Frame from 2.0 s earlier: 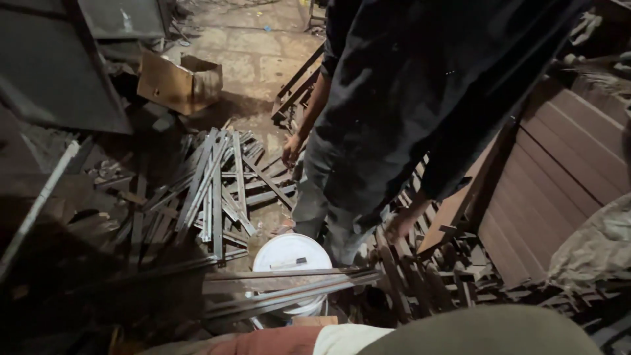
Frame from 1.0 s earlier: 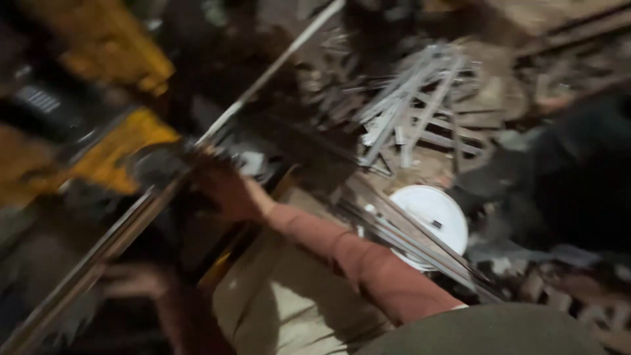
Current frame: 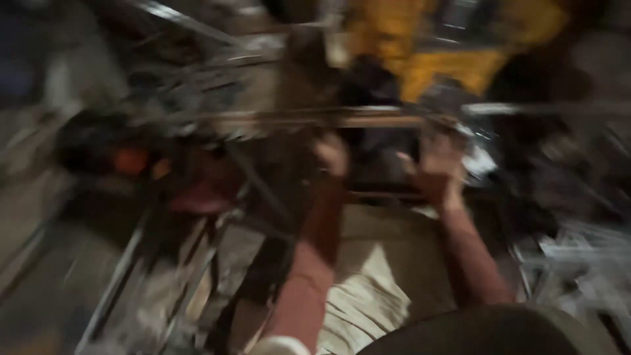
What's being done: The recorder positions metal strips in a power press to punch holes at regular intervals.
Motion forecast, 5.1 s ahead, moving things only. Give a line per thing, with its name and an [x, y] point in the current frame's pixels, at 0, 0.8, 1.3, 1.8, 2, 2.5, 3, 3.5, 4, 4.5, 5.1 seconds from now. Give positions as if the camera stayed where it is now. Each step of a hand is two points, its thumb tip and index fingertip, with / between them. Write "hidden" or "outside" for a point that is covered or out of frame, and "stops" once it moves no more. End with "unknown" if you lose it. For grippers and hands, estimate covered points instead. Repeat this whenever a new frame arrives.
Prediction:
rusty steel angle bar: [320, 120] [299, 105] [300, 108] [322, 114] [327, 129] [311, 140] [294, 140] [297, 139] [337, 138] [381, 138] [307, 152]
left hand: [320, 131]/[320, 126] [281, 116]/[286, 125] [242, 136]/[245, 142] [266, 133]/[266, 138] [285, 133]/[285, 136] [317, 145]/[320, 145] [322, 137]/[320, 140] [323, 140]/[316, 139] [566, 121]/[563, 101] [473, 123]/[464, 110] [322, 154]/[312, 153]
right hand: [397, 153]/[425, 124] [358, 125]/[371, 91] unknown

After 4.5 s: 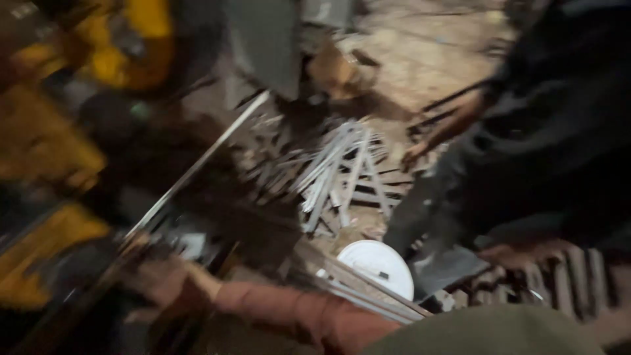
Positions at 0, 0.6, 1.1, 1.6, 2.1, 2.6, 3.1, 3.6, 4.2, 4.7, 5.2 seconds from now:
rusty steel angle bar: [74, 301] outside outside outside outside outside outside outside outside [64, 344] [90, 322]
left hand: [134, 209]/[122, 208] outside outside outside outside outside outside outside outside outside outside
right hand: [137, 303]/[130, 268] [147, 305]/[135, 263] [143, 307]/[132, 263] [146, 305]/[134, 262] [150, 304]/[132, 265] [148, 293]/[128, 262] [152, 290]/[128, 262] [148, 282]/[140, 247] [182, 255]/[174, 231] [199, 194]/[200, 192] [209, 176]/[208, 175]

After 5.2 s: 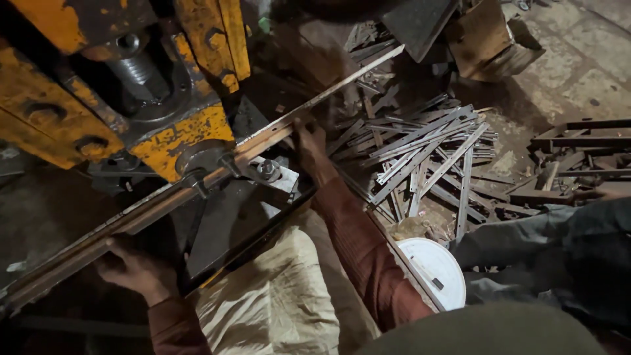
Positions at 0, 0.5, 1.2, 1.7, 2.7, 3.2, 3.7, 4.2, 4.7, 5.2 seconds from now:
rusty steel angle bar: [163, 204] [163, 205] [167, 201] [170, 199] [172, 195] [169, 201] [169, 191] [176, 188] [172, 191] [207, 169]
left hand: [109, 242]/[96, 244] [109, 239]/[100, 233] [112, 233]/[117, 233] [111, 234]/[117, 237] [115, 233]/[120, 232] [110, 235]/[114, 232] [105, 231]/[105, 228] [108, 230]/[109, 226] [106, 230]/[110, 227] [88, 243]/[96, 233]
right hand: [296, 118]/[294, 116] [296, 117]/[293, 116] [295, 116]/[292, 113] [292, 118]/[292, 112] [284, 115]/[283, 113] [277, 121]/[274, 116] [278, 115]/[277, 115] [281, 114]/[281, 115] [279, 115]/[278, 113] [309, 102]/[304, 98]

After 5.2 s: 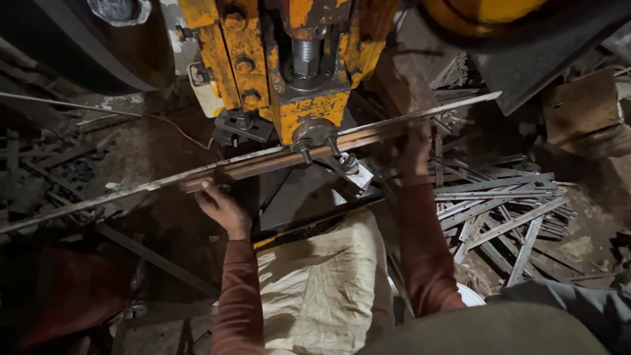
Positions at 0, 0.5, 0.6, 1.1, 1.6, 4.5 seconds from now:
rusty steel angle bar: [308, 153] [337, 144] [337, 143] [336, 145] [338, 144] [309, 123]
left hand: [208, 179]/[214, 174] [236, 168]/[230, 168] [237, 168]/[233, 169] [240, 170]/[235, 170] [239, 168]/[237, 169] [230, 168]/[230, 162]
right hand: [409, 124]/[405, 119] [392, 123]/[385, 124] [379, 125]/[378, 122] [379, 127]/[381, 123] [379, 126]/[380, 127] [483, 264]/[492, 239]

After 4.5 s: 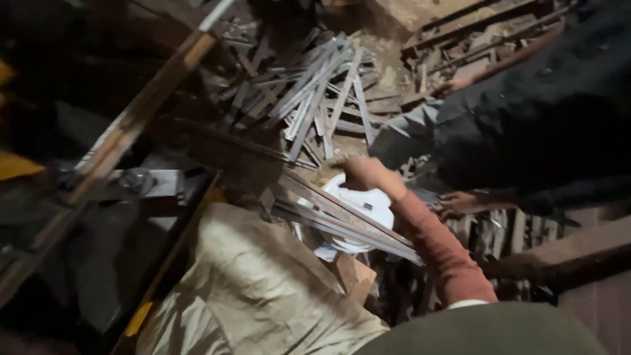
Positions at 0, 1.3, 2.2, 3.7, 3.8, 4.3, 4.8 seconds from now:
rusty steel angle bar: [84, 182] [132, 182] [124, 184] [130, 184] [136, 176] [175, 132] [174, 128]
left hand: [14, 312]/[9, 305] [24, 311]/[17, 313] [16, 309]/[16, 325] [20, 307]/[9, 322] [31, 301]/[8, 319] [139, 240]/[108, 229] [139, 236]/[100, 222]
right hand: [342, 180]/[335, 155] [153, 151]/[161, 160] [148, 150]/[157, 155] [158, 149]/[164, 154] [167, 143]/[168, 149] [193, 111]/[197, 112] [196, 103]/[203, 110]

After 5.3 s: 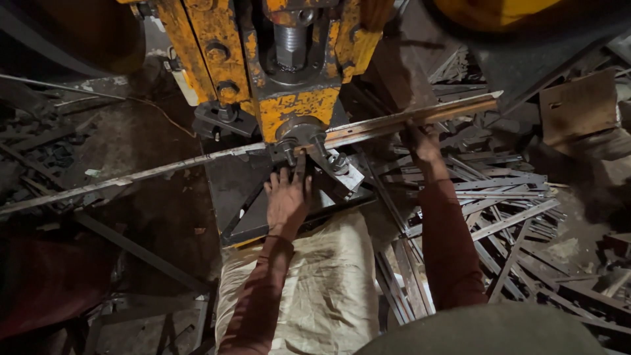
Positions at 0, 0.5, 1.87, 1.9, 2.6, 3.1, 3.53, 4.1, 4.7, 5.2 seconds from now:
rusty steel angle bar: [389, 127] [392, 126] [393, 124] [393, 124] [401, 129] [528, 168] [219, 257] [137, 214] [140, 206] [143, 200]
left hand: [308, 179]/[300, 155] [307, 179]/[298, 155] [305, 180]/[298, 162] [305, 180]/[298, 160] [305, 188]/[300, 165] [326, 197]/[324, 191] [324, 234]/[314, 218] [205, 186]/[214, 199] [215, 178]/[208, 177] [212, 176]/[199, 174]
right hand: [409, 120]/[409, 124] [409, 121]/[411, 129] [410, 118]/[411, 123] [411, 118]/[411, 124] [424, 122]/[424, 129] [605, 135]/[624, 131] [247, 265]/[243, 239] [262, 214]/[270, 176] [261, 207]/[270, 170] [262, 205]/[269, 170]

